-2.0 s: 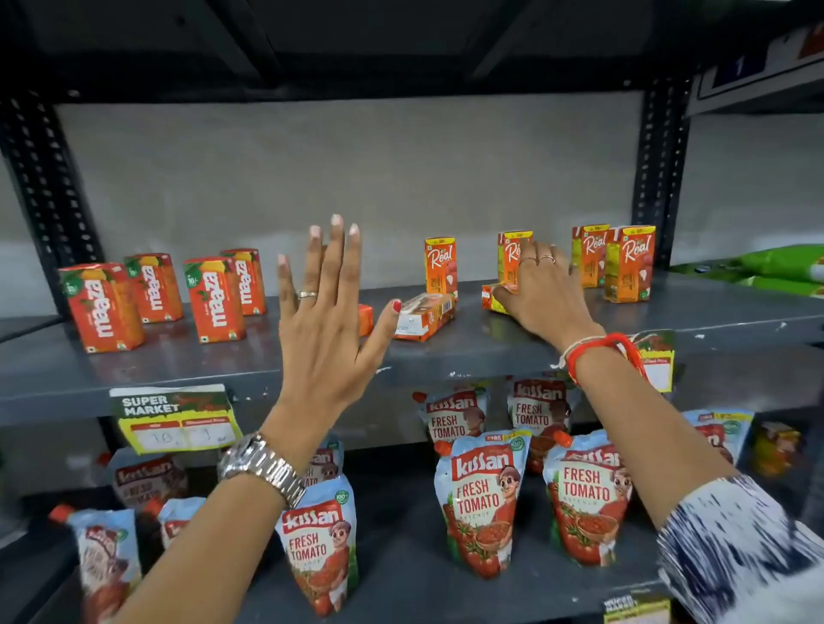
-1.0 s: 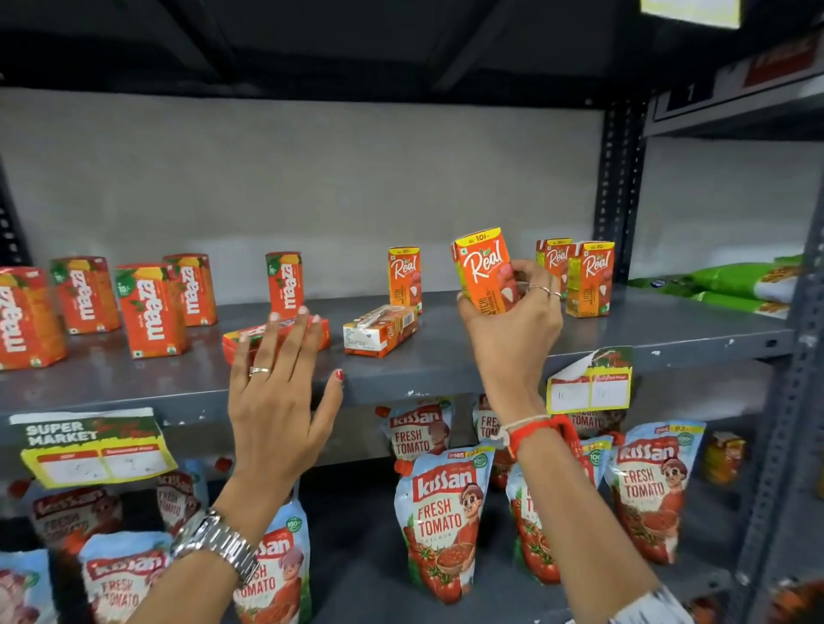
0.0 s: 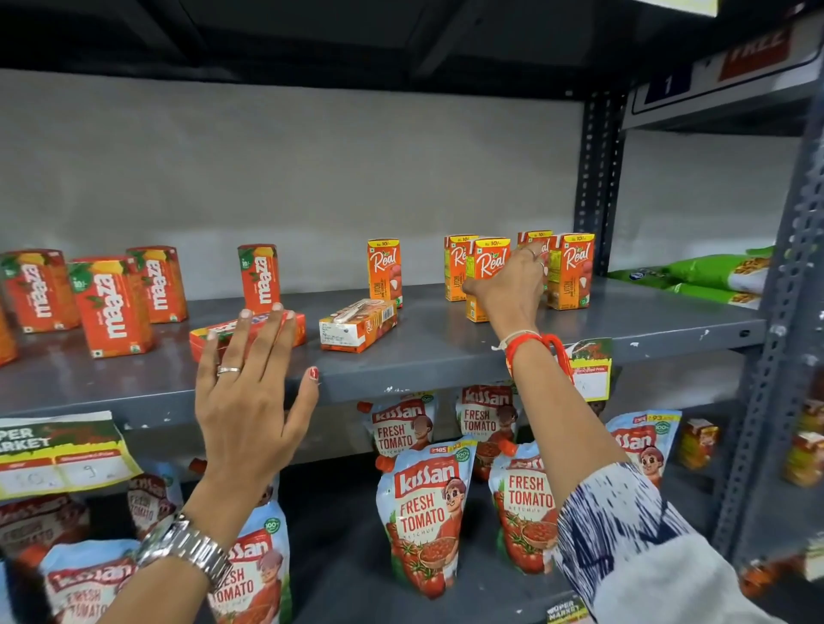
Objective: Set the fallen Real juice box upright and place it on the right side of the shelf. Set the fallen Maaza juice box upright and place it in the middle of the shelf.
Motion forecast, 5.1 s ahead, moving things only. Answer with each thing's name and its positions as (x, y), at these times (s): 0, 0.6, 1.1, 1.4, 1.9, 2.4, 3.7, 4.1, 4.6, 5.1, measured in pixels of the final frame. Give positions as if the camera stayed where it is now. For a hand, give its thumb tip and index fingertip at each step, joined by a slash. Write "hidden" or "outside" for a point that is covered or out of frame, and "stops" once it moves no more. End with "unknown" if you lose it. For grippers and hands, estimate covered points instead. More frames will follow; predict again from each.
orange Real juice box: (359, 324) (359, 324) (350, 327) (358, 303) (399, 259) (393, 270) (388, 287) stops
red Maaza juice box: (247, 336) (247, 336) (247, 336) (247, 336) (247, 336) (247, 336) (247, 336) (247, 336) (240, 341) (224, 341)
left hand: (310, 360)/(281, 312) (308, 359)/(282, 309) (308, 361)/(285, 313) (307, 362)/(285, 315) (307, 361)/(282, 312) (307, 362)/(284, 314) (308, 361)/(284, 315) (282, 357)/(252, 301) (90, 368)/(45, 321) (82, 380)/(60, 325)
right hand: (463, 279)/(528, 243) (407, 301)/(380, 259) (374, 343)/(328, 317) (368, 322)/(339, 282) (415, 230)/(367, 232) (407, 245)/(391, 241) (391, 304)/(398, 276) (383, 286)/(418, 243) (226, 331)/(302, 316) (185, 366)/(251, 305)

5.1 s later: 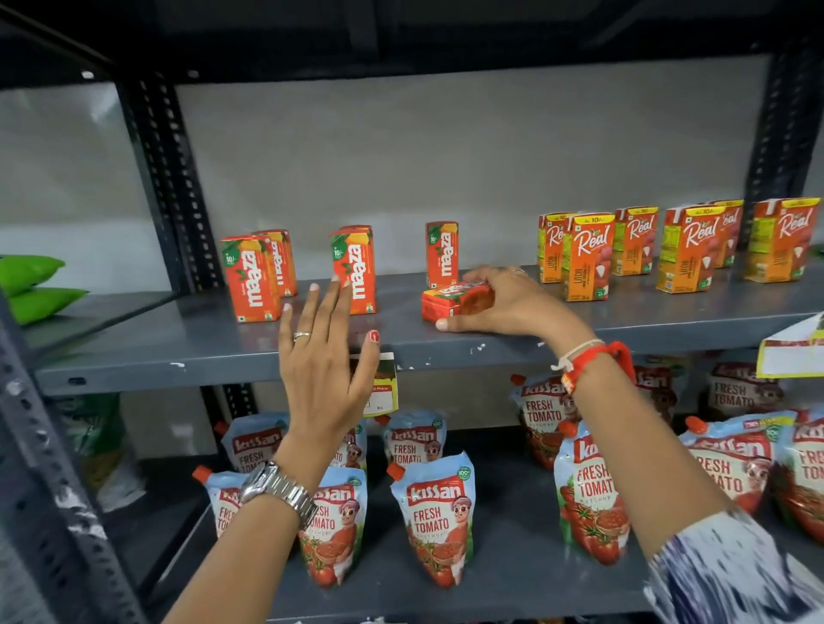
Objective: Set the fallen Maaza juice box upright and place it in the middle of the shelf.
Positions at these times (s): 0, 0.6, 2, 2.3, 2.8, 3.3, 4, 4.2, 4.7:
red Maaza juice box: (457, 301) (458, 279) (466, 261) (455, 262) stops
left hand: (369, 327)/(342, 283) (366, 336)/(343, 291) (367, 334)/(341, 294) (366, 334)/(342, 294) (366, 333)/(343, 294) (366, 333)/(342, 294) (367, 335)/(343, 294) (367, 334)/(343, 295) (353, 338)/(329, 297)
right hand: (434, 321)/(463, 273) (440, 269)/(454, 265) (469, 211)/(466, 244) (453, 219)/(459, 238) (474, 224)/(477, 248) (464, 285)/(468, 253) (461, 285)/(465, 253) (460, 284)/(464, 253) (456, 279)/(477, 236)

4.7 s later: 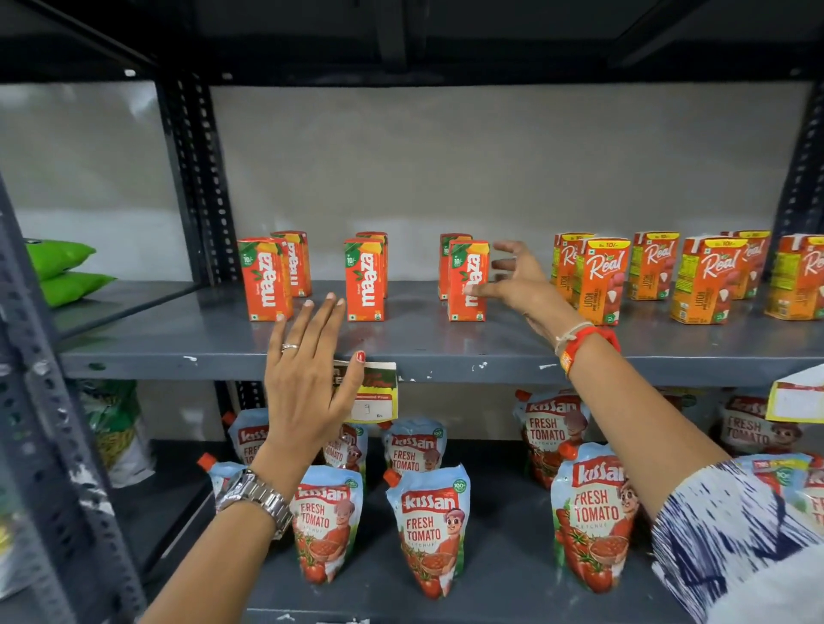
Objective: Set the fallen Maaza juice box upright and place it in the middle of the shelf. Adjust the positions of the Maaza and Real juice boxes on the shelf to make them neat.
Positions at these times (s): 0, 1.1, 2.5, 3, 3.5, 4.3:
red Maaza juice box: (265, 279) (265, 279) (279, 274) (282, 274) (271, 277) (271, 277)
left hand: (358, 346)/(338, 303) (261, 304)/(217, 262) (294, 298)/(261, 292) (295, 302)/(253, 290) (391, 253)/(370, 222) (503, 296)/(457, 284)
right hand: (465, 294)/(490, 251) (443, 286)/(484, 238) (336, 290)/(384, 273) (330, 294)/(385, 276) (537, 263)/(582, 244) (568, 292)/(619, 269)

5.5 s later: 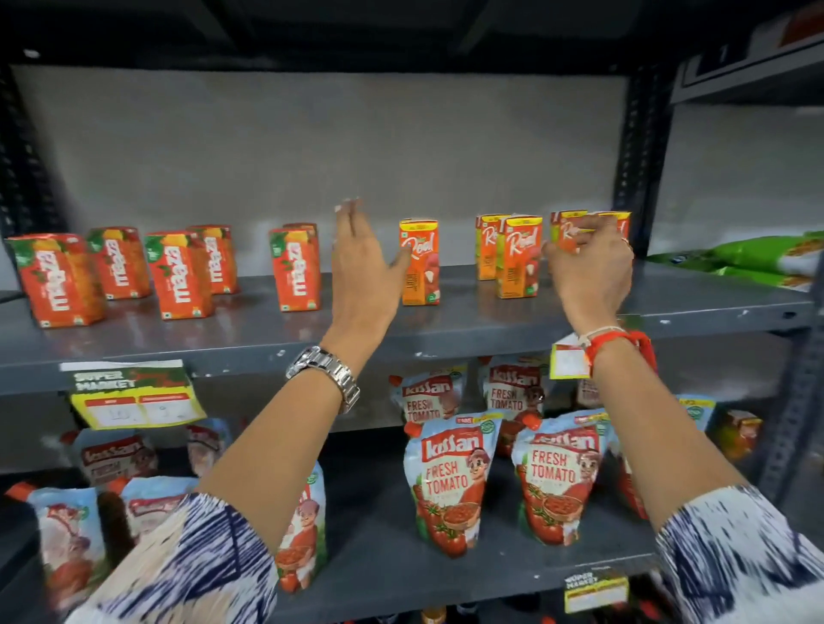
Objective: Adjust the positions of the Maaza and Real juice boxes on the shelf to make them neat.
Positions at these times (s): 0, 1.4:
left hand: (404, 241)/(356, 193) (530, 270)/(506, 264)
right hand: (546, 235)/(587, 223) (587, 261)/(626, 244)

